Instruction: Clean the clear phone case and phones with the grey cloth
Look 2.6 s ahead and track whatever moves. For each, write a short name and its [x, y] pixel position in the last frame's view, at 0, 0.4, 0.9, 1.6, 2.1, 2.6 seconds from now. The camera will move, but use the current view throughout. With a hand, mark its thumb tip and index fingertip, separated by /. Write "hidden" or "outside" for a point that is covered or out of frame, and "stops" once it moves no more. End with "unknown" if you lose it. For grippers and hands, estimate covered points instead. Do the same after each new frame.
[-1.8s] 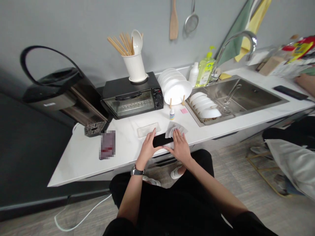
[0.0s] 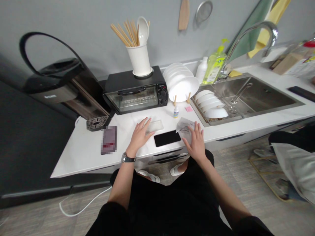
clear phone case: [153, 127] [139, 134] [150, 132] hidden hidden hidden
black smartphone: [167, 138] [167, 138] [162, 142] [152, 134] stops
left hand: [154, 134]/[151, 120] [132, 139]/[134, 136] [149, 143]/[142, 130] [151, 147]/[145, 134] [151, 147]/[150, 137] [151, 143]/[148, 132]
right hand: [182, 139]/[186, 127] [156, 154]/[155, 140] [163, 149]/[153, 146] [149, 142]/[146, 132] [157, 127]/[155, 124] [157, 127]/[156, 124]

